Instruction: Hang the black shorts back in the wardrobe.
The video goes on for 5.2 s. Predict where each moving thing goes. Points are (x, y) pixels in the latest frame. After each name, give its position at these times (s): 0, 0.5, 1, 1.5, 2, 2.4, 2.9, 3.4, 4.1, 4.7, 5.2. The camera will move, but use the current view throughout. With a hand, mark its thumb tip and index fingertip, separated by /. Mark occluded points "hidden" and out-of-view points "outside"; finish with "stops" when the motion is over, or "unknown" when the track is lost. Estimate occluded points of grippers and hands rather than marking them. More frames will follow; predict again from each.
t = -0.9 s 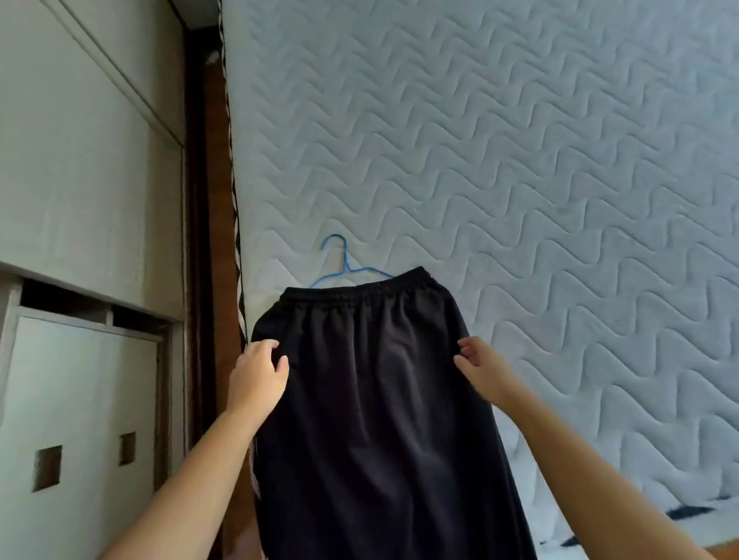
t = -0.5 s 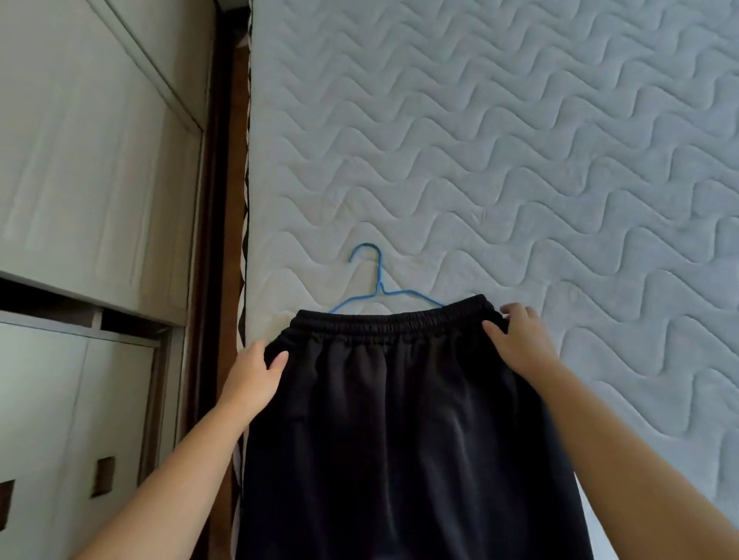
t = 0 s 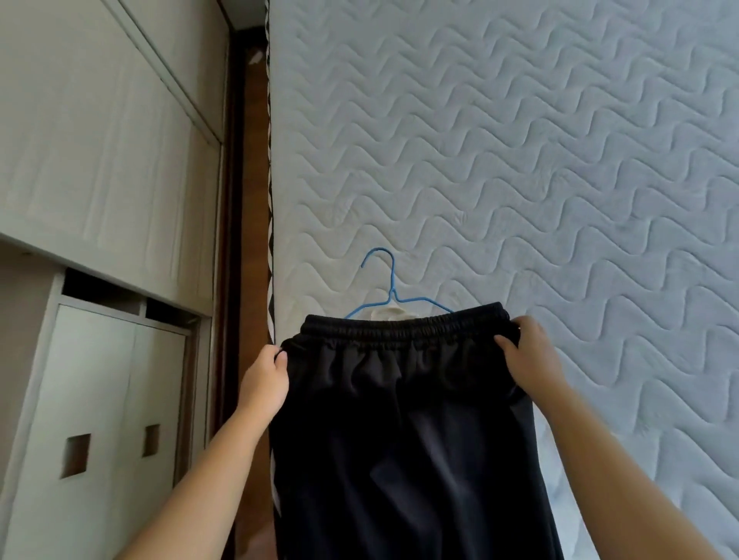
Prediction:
black shorts on a blue hanger: (404, 445) outside outside hidden hidden hidden hidden hidden hidden hidden hidden
left hand: (280, 350)/(283, 351) outside outside unknown
right hand: (499, 335)/(512, 326) outside outside unknown

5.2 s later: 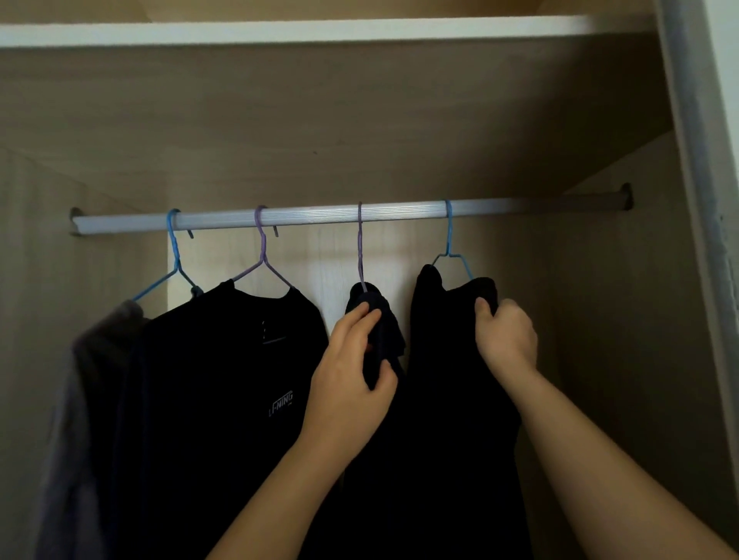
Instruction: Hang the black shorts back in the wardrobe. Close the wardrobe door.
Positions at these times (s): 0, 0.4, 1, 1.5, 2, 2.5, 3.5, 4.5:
black shorts on a blue hanger: (464, 433) (478, 478) outside outside outside outside hidden hidden
white sliding wardrobe door with glass strip: (722, 196) (722, 196) (722, 196) outside outside outside outside outside
left hand: (389, 358)/(384, 302) (396, 421)/(379, 347) (473, 530)/(446, 477) (464, 544)/(448, 509) outside/(433, 548) outside outside outside
right hand: (482, 297)/(487, 314) (496, 377)/(505, 369) outside outside outside outside outside outside

